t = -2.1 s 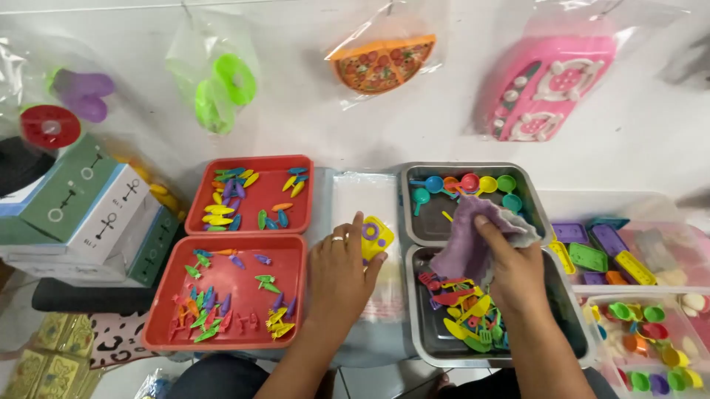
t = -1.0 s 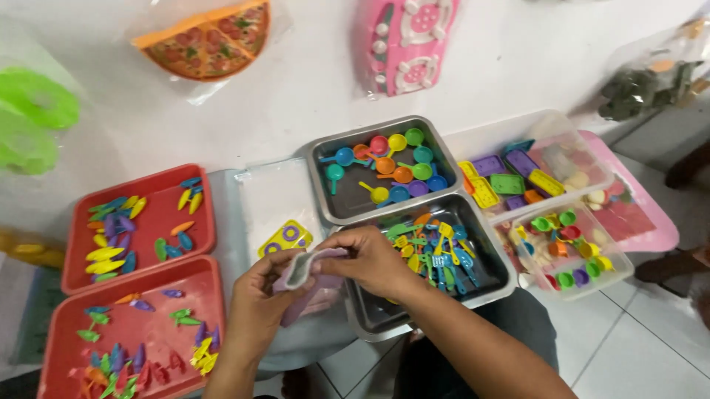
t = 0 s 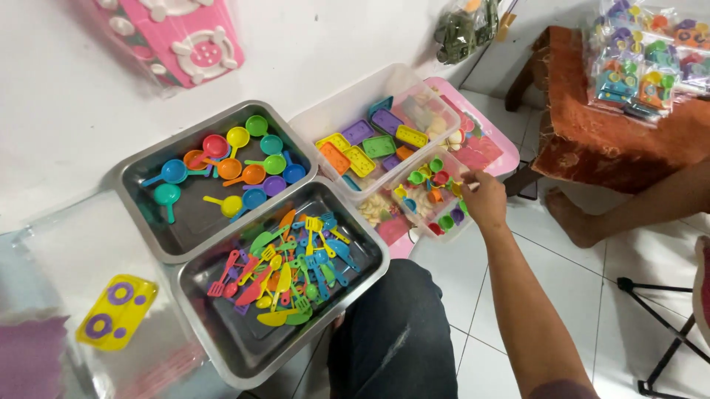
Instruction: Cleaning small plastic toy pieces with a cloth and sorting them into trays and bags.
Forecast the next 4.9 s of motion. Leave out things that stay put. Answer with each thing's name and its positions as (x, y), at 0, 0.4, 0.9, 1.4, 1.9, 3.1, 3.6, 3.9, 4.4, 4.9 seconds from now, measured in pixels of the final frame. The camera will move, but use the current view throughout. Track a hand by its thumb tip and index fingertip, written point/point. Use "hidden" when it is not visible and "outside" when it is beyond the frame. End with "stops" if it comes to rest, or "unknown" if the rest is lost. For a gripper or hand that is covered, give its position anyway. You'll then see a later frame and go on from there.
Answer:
purple cleaning cloth: (74, 349) (51, 347) (29, 327) (62, 353) (62, 367) (108, 346) (91, 341) (94, 355) (85, 354) (111, 365)
small yellow toy pot: (456, 188) (465, 190) (464, 162) (35, 350) (120, 321) (125, 317) (118, 354) (119, 332) stops
right hand: (463, 188)/(463, 179) (464, 194)/(474, 191) (469, 157)/(462, 139) (59, 371)/(1, 346) (131, 348)/(102, 314) (145, 337)/(102, 307) (134, 371)/(92, 347) (132, 350)/(99, 318) (161, 337)/(140, 297) (142, 357)/(126, 327)

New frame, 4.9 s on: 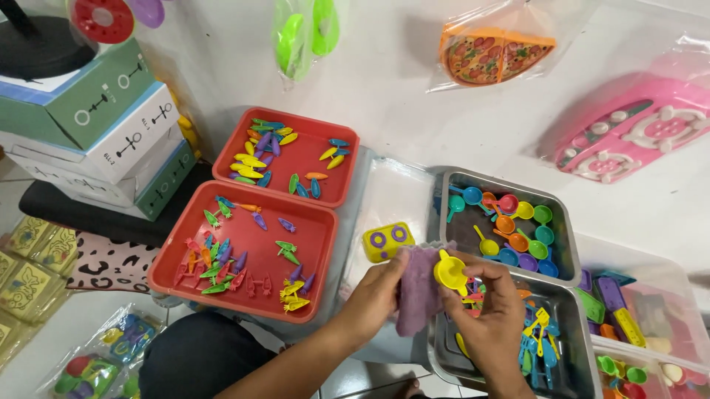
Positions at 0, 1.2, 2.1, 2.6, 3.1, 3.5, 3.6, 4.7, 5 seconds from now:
purple cleaning cloth: (418, 284) (416, 295) (407, 286) (410, 285) (408, 287) (406, 274) (410, 279) stops
small yellow toy pot: (450, 273) (430, 279) (417, 288) (421, 290) (421, 291) (422, 274) (424, 275) (438, 286) (438, 288)
left hand: (398, 253)/(426, 274) (404, 274)/(426, 272) (398, 265)/(416, 275) (404, 268)/(417, 267) (400, 269)/(411, 264) (408, 268)/(422, 253) (410, 271)/(423, 255) (415, 272)/(420, 275) (414, 271)/(421, 261)
right hand: (441, 296)/(464, 275) (422, 302)/(433, 265) (416, 314)/(413, 275) (409, 321)/(423, 271) (413, 312)/(417, 275) (414, 307)/(429, 259) (422, 295)/(426, 277) (431, 303)/(447, 274) (427, 306)/(444, 270)

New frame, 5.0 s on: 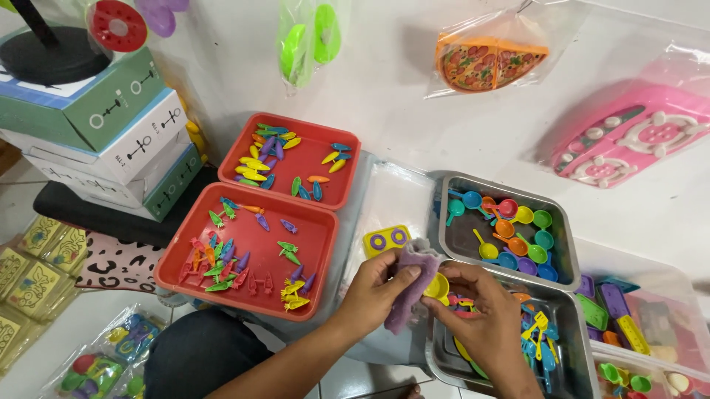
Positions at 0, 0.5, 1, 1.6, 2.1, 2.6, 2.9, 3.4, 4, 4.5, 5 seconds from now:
purple cleaning cloth: (413, 284) (405, 285) (415, 278) (435, 288) (421, 282) (410, 270) (413, 270) (415, 275) (428, 280) (365, 213) (335, 198)
small yellow toy pot: (437, 288) (430, 285) (454, 272) (462, 284) (447, 275) (425, 270) (426, 272) (429, 283) (430, 300) (464, 255) (393, 216)
left hand: (414, 271)/(421, 262) (394, 261)/(420, 261) (406, 289)/(415, 279) (433, 297)/(438, 275) (426, 286)/(422, 279) (409, 273)/(408, 260) (410, 278)/(408, 262) (412, 284)/(418, 260) (405, 292)/(423, 272) (351, 215)/(366, 206) (317, 195)/(322, 179)
right hand: (426, 306)/(444, 271) (424, 304)/(431, 269) (445, 292)/(463, 261) (448, 289)/(460, 263) (449, 287)/(454, 266) (413, 310)/(424, 261) (439, 293)/(432, 267) (430, 298)/(428, 271) (435, 291)/(426, 286) (465, 275)/(473, 240) (390, 227)/(403, 227)

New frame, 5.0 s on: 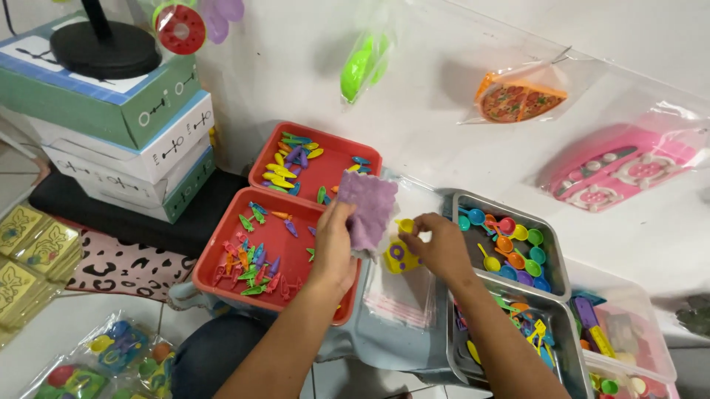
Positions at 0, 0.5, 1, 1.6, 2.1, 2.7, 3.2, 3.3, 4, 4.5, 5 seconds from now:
purple cleaning cloth: (367, 208) (351, 207) (360, 213) (385, 219) (389, 233) (390, 230) (430, 262) (435, 272) (432, 271) (431, 277) (445, 291)
small yellow toy pot: (406, 227) (392, 224) stops
blue toy frying pan: (476, 216) (476, 216) (476, 216) (476, 216) (482, 220) (493, 225) (472, 266) (480, 265) (491, 282) (483, 277) (502, 281)
left hand: (353, 205)/(354, 191) (361, 204)/(345, 184) (369, 209)/(357, 193) (373, 207)/(360, 194) (380, 219)/(386, 218) (384, 218)/(382, 209) (449, 264)/(441, 255) (445, 273)/(447, 259) (435, 268)/(437, 265) (439, 270)/(436, 263) (447, 278)/(444, 269)
right hand: (403, 238)/(415, 238) (434, 239)/(437, 264) (557, 298)/(554, 260) (544, 292)/(531, 304) (482, 231)/(484, 215) (489, 237)/(497, 234) (453, 285)/(467, 248) (459, 279)/(474, 231) (482, 276)/(464, 270) (443, 304)/(461, 286) (464, 291)/(478, 274)

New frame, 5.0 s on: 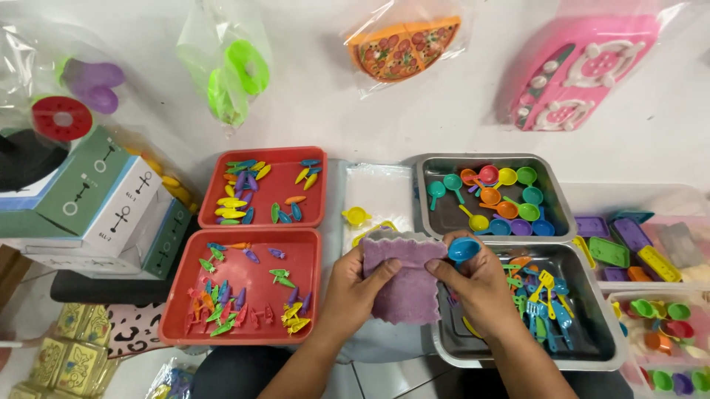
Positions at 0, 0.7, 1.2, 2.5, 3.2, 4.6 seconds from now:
purple cleaning cloth: (404, 278) (411, 248) (399, 258) (402, 249) (396, 251) (403, 272)
blue toy frying pan: (463, 250) (428, 243) (403, 249) (401, 241) (400, 245) hidden
left hand: (395, 266)/(396, 255) (383, 267)/(403, 262) (398, 256)/(394, 262) (399, 262)/(411, 256) (390, 256)/(393, 257) (388, 267)/(396, 249)
right hand: (431, 270)/(441, 247) (435, 256)/(441, 250) (423, 266)/(421, 252) (422, 271)/(415, 264) (419, 272)/(413, 268) (427, 275)/(416, 260)

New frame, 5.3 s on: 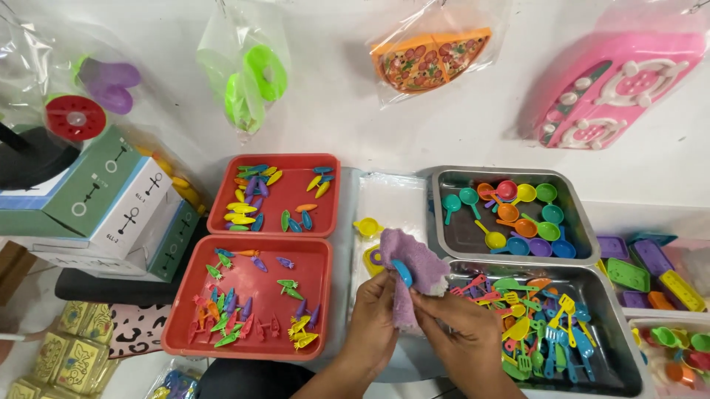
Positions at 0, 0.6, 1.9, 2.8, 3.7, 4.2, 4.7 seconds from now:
purple cleaning cloth: (412, 274) (426, 302) (326, 237) (355, 249) (406, 284) (408, 288) (417, 305)
bunch of red toy utensils: hidden hidden hidden (481, 315) (432, 287) (439, 295) (447, 311)
left hand: (396, 274)/(416, 281) (431, 303)/(419, 309) (313, 236)/(333, 227) (353, 238)/(354, 242) (412, 292)/(404, 301) (384, 276)/(407, 284) (417, 299)/(418, 288)
right hand: (418, 316)/(412, 295) (436, 310)/(435, 296) (440, 288)/(449, 267) (479, 305)/(493, 299) (437, 284)/(433, 255) (446, 277)/(441, 265) (445, 295)/(444, 263)

